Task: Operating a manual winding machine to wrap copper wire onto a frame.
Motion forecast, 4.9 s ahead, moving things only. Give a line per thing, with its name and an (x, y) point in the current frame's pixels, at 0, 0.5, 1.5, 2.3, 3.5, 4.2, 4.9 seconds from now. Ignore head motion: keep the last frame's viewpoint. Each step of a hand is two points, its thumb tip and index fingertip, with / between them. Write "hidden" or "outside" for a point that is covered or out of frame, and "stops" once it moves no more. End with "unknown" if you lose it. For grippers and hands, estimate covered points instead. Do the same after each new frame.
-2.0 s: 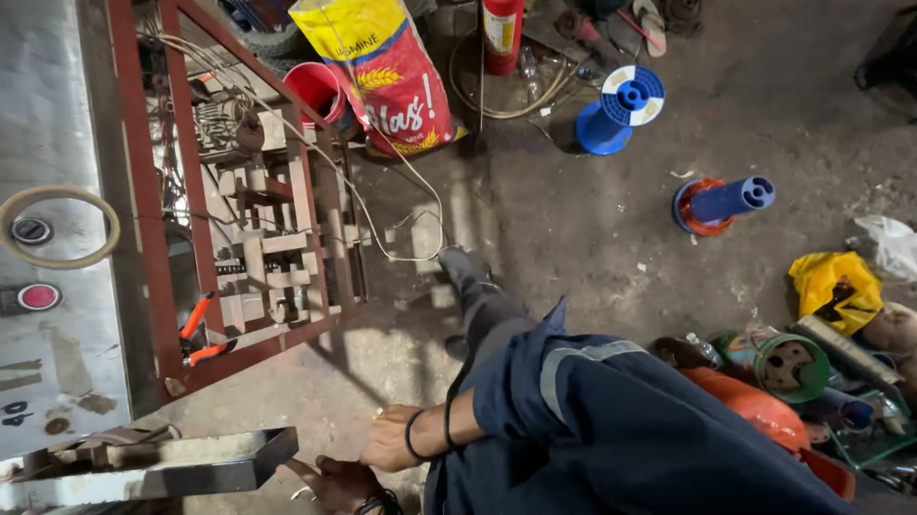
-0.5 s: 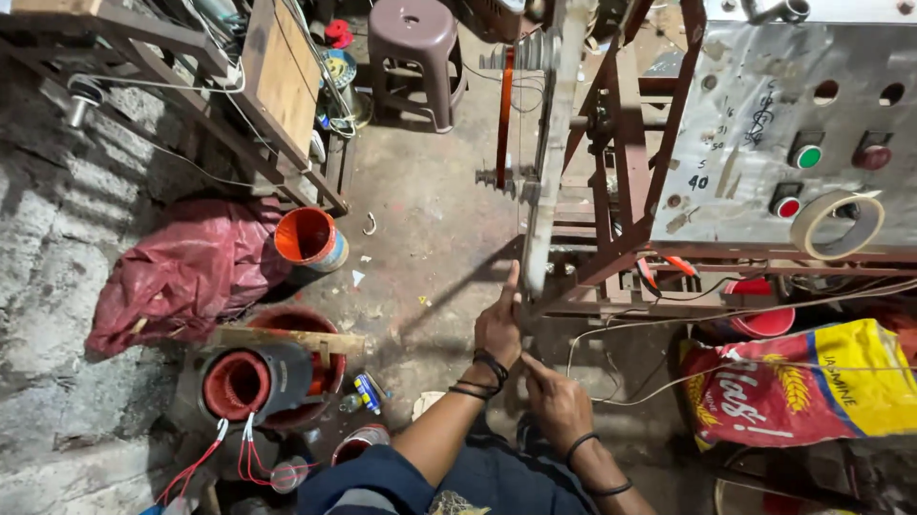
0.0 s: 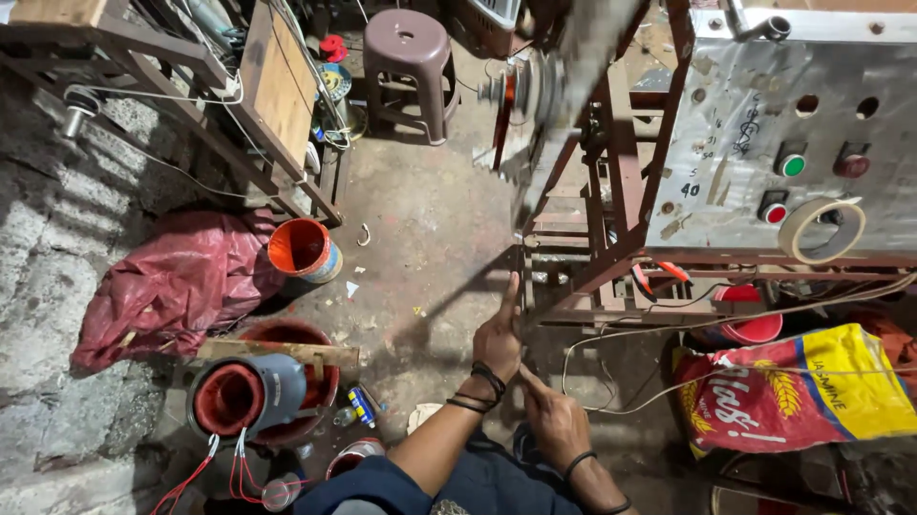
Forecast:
thin copper wire: (516, 263) (507, 255) (491, 286) (493, 284) (493, 285) (493, 284) (490, 274)
left hand: (518, 308)/(511, 276) (509, 307)/(501, 274) (498, 338)/(488, 301) (501, 330)/(490, 298) (502, 349)/(488, 301) (500, 336)/(489, 302) (495, 325)/(487, 290)
right hand: (525, 396)/(519, 366) (527, 393)/(517, 361) (518, 422)/(508, 399) (521, 423)/(509, 391) (520, 425)/(510, 399) (523, 423)/(512, 392) (522, 419)/(511, 388)

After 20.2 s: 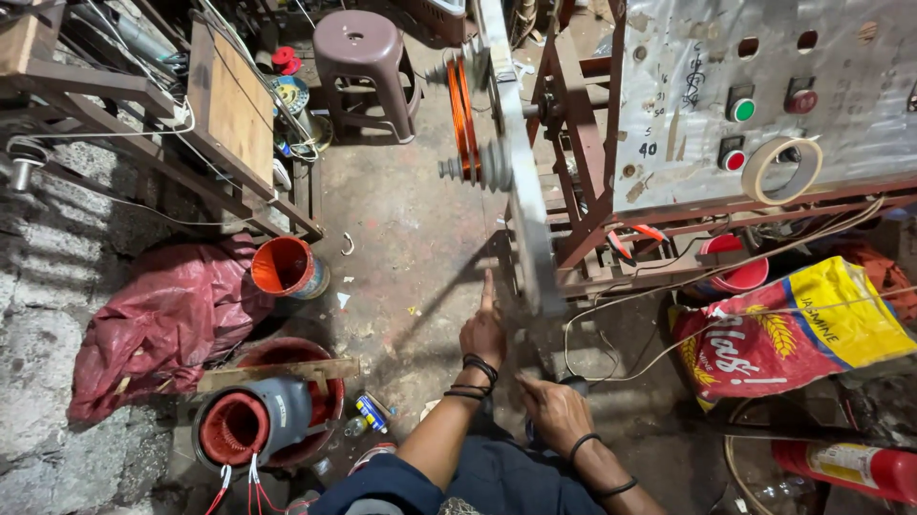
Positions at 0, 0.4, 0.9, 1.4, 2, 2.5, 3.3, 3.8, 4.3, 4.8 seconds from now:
left hand: (491, 308)/(485, 272) (499, 295)/(488, 265) (501, 294)/(488, 263) (500, 295)/(487, 264) (500, 298)/(487, 267) (495, 303)/(486, 268) (499, 298)/(488, 267) (498, 301)/(487, 268) (498, 298)/(485, 269) (494, 290)/(482, 261)

